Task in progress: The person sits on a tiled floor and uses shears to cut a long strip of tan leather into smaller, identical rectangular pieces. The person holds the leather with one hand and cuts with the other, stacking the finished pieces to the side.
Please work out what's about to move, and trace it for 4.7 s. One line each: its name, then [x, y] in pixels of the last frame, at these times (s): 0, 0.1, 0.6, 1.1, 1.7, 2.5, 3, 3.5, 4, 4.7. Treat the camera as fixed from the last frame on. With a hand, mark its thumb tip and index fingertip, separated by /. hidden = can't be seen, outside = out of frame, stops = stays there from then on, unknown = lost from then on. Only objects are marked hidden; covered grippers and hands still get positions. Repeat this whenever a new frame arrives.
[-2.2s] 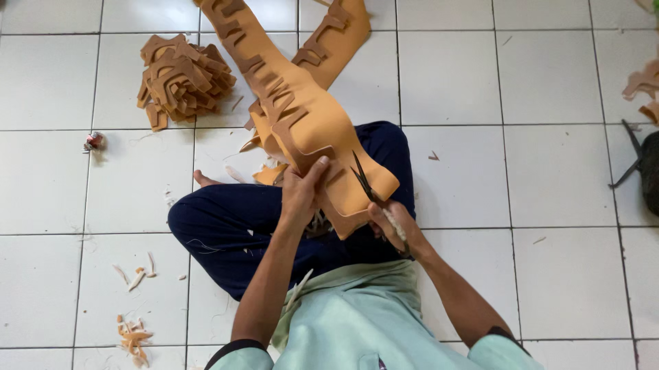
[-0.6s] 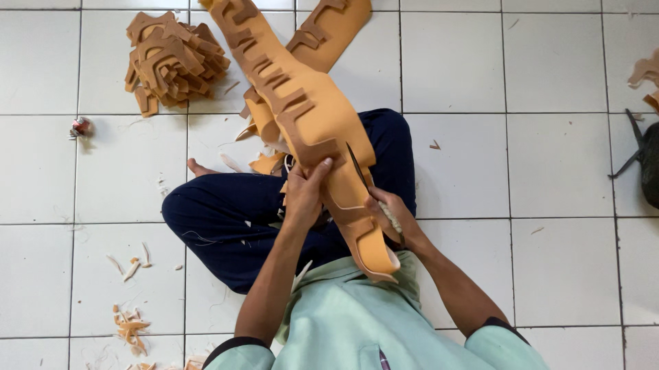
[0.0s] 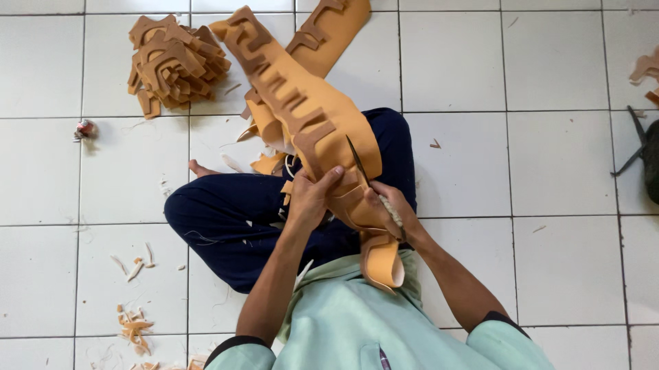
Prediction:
metal shears with wrapped handle: [373, 190] [373, 190] [374, 189] [375, 187] [375, 197] [374, 193] [368, 190] [367, 193] [366, 200] [359, 196]
long tan leather strip with brown shapes: [329, 154] [331, 162] [335, 173] [341, 174] [341, 183] [350, 192] [345, 190] [340, 194] [339, 203] [340, 211]
left hand: [336, 168]/[336, 156] [336, 173]/[334, 154] [341, 173]/[338, 156] [337, 171]/[339, 161] [325, 163]/[327, 153] [337, 176]/[338, 166] [331, 169]/[330, 158] [320, 165]/[322, 157] [305, 155]/[304, 145] [312, 162]/[309, 147]
right hand: [365, 193]/[362, 200] [363, 192]/[369, 206] [367, 192]/[368, 207] [370, 189]/[364, 188] [372, 205]/[375, 221] [367, 196]/[368, 206] [360, 193]/[360, 200] [362, 198]/[357, 197] [361, 206]/[356, 202] [352, 203]/[353, 203]

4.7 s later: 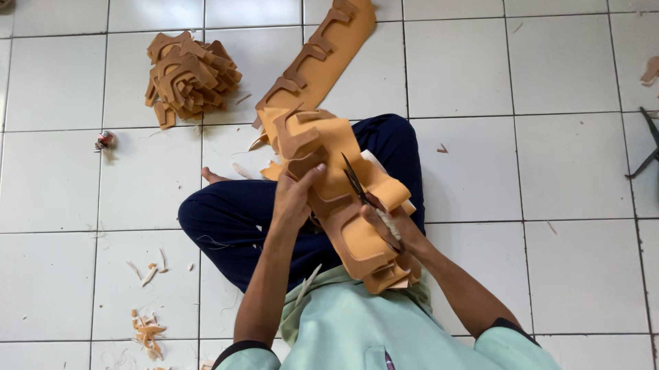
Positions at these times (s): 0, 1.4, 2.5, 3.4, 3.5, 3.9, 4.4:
metal shears with wrapped handle: [367, 200] [360, 211] [385, 204] [376, 184] [375, 178] [377, 148] [389, 148]
long tan leather strip with brown shapes: [348, 216] [336, 217] [305, 231] [308, 211] [306, 208] [314, 216] [307, 221]
left hand: [320, 167]/[317, 153] [306, 160]/[308, 155] [295, 189]/[305, 174] [280, 139]/[286, 133] [285, 146]/[292, 140] [319, 153]/[322, 154] [321, 154]/[319, 139]
right hand: [360, 208]/[361, 208] [358, 227]/[366, 231] [382, 224]/[385, 212] [367, 194]/[370, 193] [369, 185]/[364, 186] [349, 162]/[361, 153] [364, 160]/[374, 147]

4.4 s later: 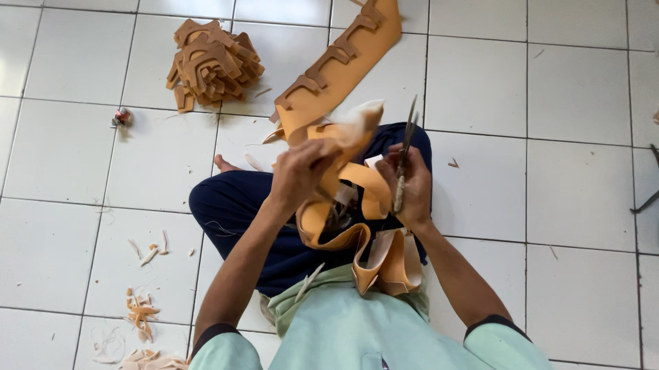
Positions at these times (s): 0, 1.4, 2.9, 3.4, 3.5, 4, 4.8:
metal shears with wrapped handle: [404, 156] [374, 197] [352, 193] [352, 197] [347, 198] [334, 196] [339, 194]
long tan leather strip with brown shapes: [315, 219] [345, 212] [346, 219] [346, 218] [344, 218] [342, 227] [348, 226]
U-shaped brown and tan leather piece: hidden hidden [312, 124] [284, 117] [269, 113] [277, 140] [286, 145]
left hand: [336, 154]/[336, 140] [325, 129]/[332, 141] [292, 147]/[300, 138] [270, 142]/[275, 132] [264, 142]/[263, 131] [294, 164]/[290, 154] [289, 175]/[284, 153]
right hand: [378, 165]/[388, 154] [371, 217]/[373, 203] [332, 207]/[349, 185] [338, 210]/[351, 194] [334, 214]/[344, 202] [320, 203]/[325, 201] [336, 200]/[338, 210]

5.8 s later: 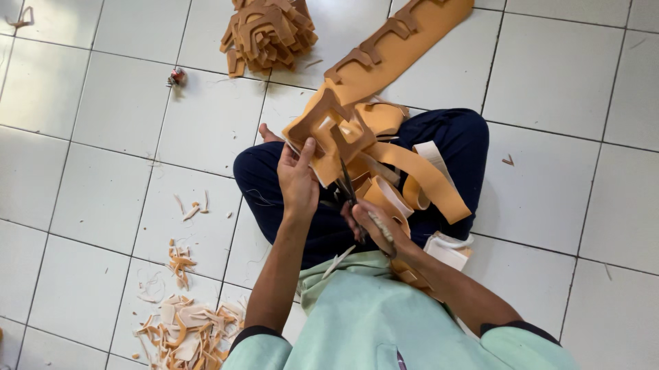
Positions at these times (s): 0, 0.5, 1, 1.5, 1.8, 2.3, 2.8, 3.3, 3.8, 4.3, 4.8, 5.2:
metal shears with wrapped handle: [353, 200] [362, 197] [363, 194] [376, 193] [412, 182] [388, 126] [391, 92] [393, 115] [367, 120] [377, 127] [378, 141] [377, 139]
long tan leather strip with brown shapes: [386, 200] [389, 198] [392, 201] [371, 207] [385, 203] stops
U-shaped brown and tan leather piece: [320, 113] [322, 118] [330, 118] [341, 114] [304, 40] [316, 72] [305, 87] [320, 118] [285, 76] [279, 74] [293, 76] [323, 94]
left hand: [308, 142]/[307, 132] [316, 150]/[317, 139] [324, 153]/[324, 142] [328, 134]/[325, 125] [299, 95]/[298, 82] [334, 78]/[324, 69] [326, 120]/[305, 96] [343, 147]/[337, 117] [310, 75]/[313, 71] [314, 92]/[311, 78] [326, 110]/[322, 89] [338, 109]/[336, 106]
right hand: [356, 205]/[344, 215] [358, 201]/[361, 218] [363, 203]/[361, 214] [380, 205]/[372, 215] [414, 191]/[398, 198] [386, 130]/[371, 137] [395, 98]/[379, 115] [354, 130]/[368, 119] [360, 126]/[355, 134] [373, 132]/[364, 143] [373, 151]/[373, 161] [376, 149]/[364, 156]

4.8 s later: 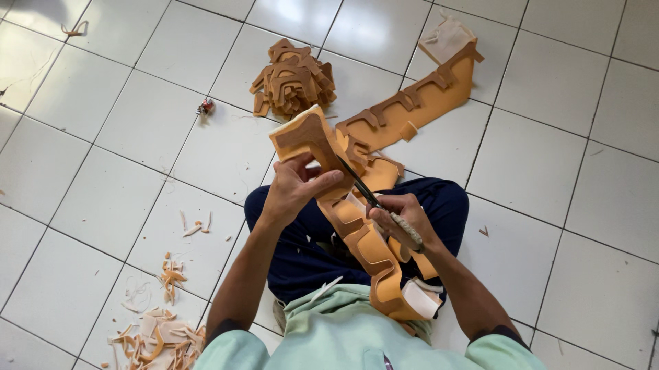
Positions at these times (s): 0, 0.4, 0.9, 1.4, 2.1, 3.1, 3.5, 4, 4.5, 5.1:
metal shears with wrapped handle: [375, 202] [374, 201] [371, 200] [380, 208] [390, 203] [373, 219] [370, 219] [375, 216] [387, 206] [389, 205]
U-shaped brown and tan leather piece: [314, 141] [336, 158] [337, 160] [329, 179] [331, 185] [322, 174] [324, 180] [317, 175] [290, 159] [290, 164]
left hand: [337, 174]/[335, 153] [346, 174]/[345, 168] [329, 158]/[332, 148] [335, 176]/[332, 162] [336, 180]/[338, 169] [326, 170]/[327, 161] [328, 178]/[328, 169] [323, 180]/[321, 173] [325, 192]/[332, 186] [324, 193]/[329, 182]
right hand: [369, 212]/[368, 218] [372, 211]/[360, 212] [370, 208]/[357, 208] [382, 218]/[366, 218] [387, 207]/[382, 223] [387, 223]/[356, 229] [395, 220]/[353, 234] [391, 217]/[364, 236] [371, 218]/[392, 195] [376, 219]/[395, 195]

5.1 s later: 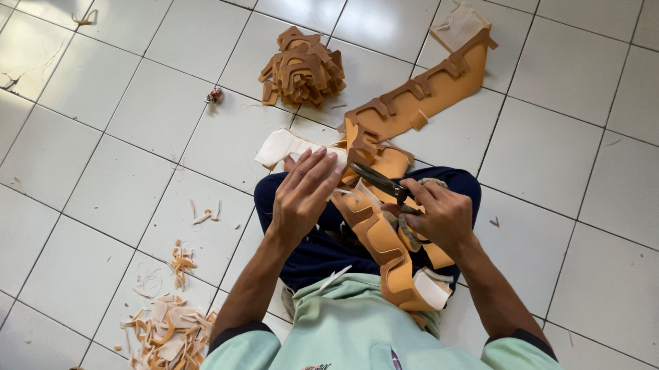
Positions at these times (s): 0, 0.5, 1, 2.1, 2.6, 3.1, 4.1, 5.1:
metal shears with wrapped handle: [399, 192] [398, 193] [408, 195] [396, 183] [398, 187] [395, 187] [539, 220] [378, 229]
long tan leather strip with brown shapes: [381, 242] [381, 242] [381, 242] [381, 242] [381, 242] [381, 242] [373, 234] [407, 308]
long tan leather strip with brown shapes: [426, 97] [426, 97] [426, 97] [426, 97] [426, 97] [426, 97] [426, 97] [393, 114]
U-shaped brown and tan leather piece: [301, 150] [302, 152] [328, 147] [308, 69] [311, 67] [294, 61] stops
narrow tan offcut with white backing: [437, 255] [437, 255] [437, 255] [430, 208] [428, 203] [431, 204] [473, 221] [466, 224]
left hand: [335, 179]/[340, 168] [337, 182]/[343, 173] [319, 145]/[314, 136] [319, 124]/[309, 102] [331, 104]/[326, 67] [310, 96]/[303, 69] [369, 141]/[367, 132] [315, 176]/[315, 159]
right hand: [386, 206]/[406, 182] [390, 207]/[405, 183] [401, 198]/[397, 205] [389, 184]/[387, 194] [392, 188]/[388, 196] [386, 189]/[385, 199] [536, 229]/[551, 222] [384, 229]/[367, 241]

